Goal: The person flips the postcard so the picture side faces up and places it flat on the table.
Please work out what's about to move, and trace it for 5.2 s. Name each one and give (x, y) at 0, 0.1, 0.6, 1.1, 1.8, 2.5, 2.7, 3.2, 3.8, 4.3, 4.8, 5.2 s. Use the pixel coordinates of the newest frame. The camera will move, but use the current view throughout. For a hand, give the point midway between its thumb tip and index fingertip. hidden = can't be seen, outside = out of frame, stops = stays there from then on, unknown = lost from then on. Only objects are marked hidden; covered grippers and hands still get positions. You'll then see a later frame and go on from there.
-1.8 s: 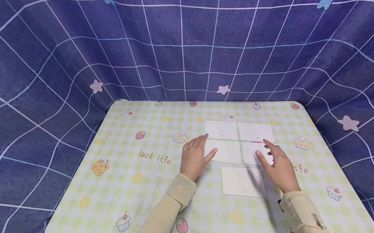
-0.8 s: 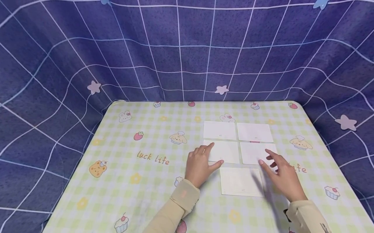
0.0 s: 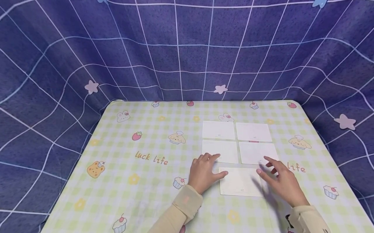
left hand: (220, 163) (220, 164) (222, 171) (221, 175) (221, 177) (221, 179) (220, 178) (219, 176) (218, 179) (218, 181) (218, 181) (217, 177)
right hand: (256, 163) (256, 164) (253, 171) (252, 176) (250, 179) (250, 180) (250, 179) (252, 179) (253, 176) (253, 181) (255, 181) (254, 178)

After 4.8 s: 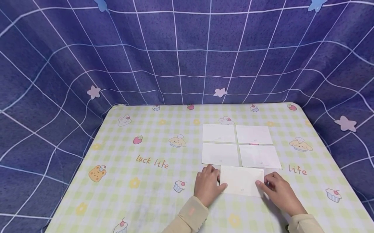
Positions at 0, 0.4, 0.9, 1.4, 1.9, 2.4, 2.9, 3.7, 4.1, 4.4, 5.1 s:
green postcard with white back: (242, 181) (241, 178) (237, 174) (231, 168) (223, 164) (216, 162) (214, 160) (213, 159) (213, 159) (211, 157) (214, 156)
left hand: (219, 184) (217, 180) (213, 176) (208, 171) (200, 169) (194, 166) (191, 164) (190, 161) (190, 161) (189, 159) (190, 158)
right hand: (256, 184) (255, 181) (252, 176) (246, 170) (238, 167) (230, 164) (228, 162) (227, 161) (227, 160) (230, 156) (230, 159)

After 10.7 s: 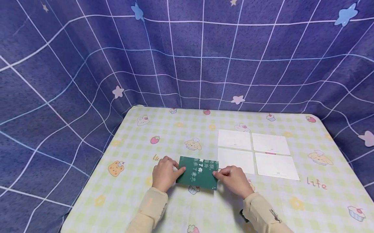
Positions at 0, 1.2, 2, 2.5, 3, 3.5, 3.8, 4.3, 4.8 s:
green postcard with white back: (198, 173) (187, 188) stops
left hand: (178, 170) (167, 184) (167, 185) (167, 184) (171, 178) (181, 171) (187, 167) (197, 164) (206, 160)
right hand: (211, 177) (200, 191) (201, 193) (201, 193) (204, 188) (210, 182) (217, 178) (226, 172) (232, 166)

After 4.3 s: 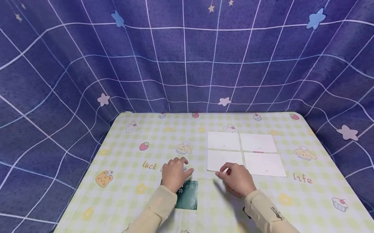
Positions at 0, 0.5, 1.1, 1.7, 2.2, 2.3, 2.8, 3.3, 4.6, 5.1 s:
left hand: (186, 167) (195, 163) (201, 158) (204, 155) (207, 157) (207, 158) (208, 159) (207, 158) (207, 161) (206, 161)
right hand: (215, 174) (221, 167) (229, 161) (232, 157) (234, 158) (234, 159) (236, 159) (236, 159) (237, 162) (237, 164)

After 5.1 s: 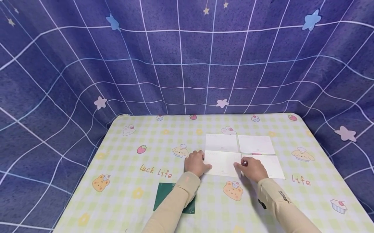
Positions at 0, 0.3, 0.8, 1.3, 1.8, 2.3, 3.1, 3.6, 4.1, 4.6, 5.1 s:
blue postcard with white back: (223, 164) (223, 164) (223, 163) (223, 162) (224, 156) (225, 153) (225, 151) (224, 157) (224, 159) stops
left hand: (204, 164) (204, 165) (204, 164) (203, 162) (202, 155) (203, 152) (202, 150) (201, 153) (200, 156) (200, 157) (205, 155)
right hand: (235, 166) (235, 167) (236, 167) (236, 165) (237, 159) (238, 155) (241, 155) (236, 158) (237, 162) (238, 162) (240, 163)

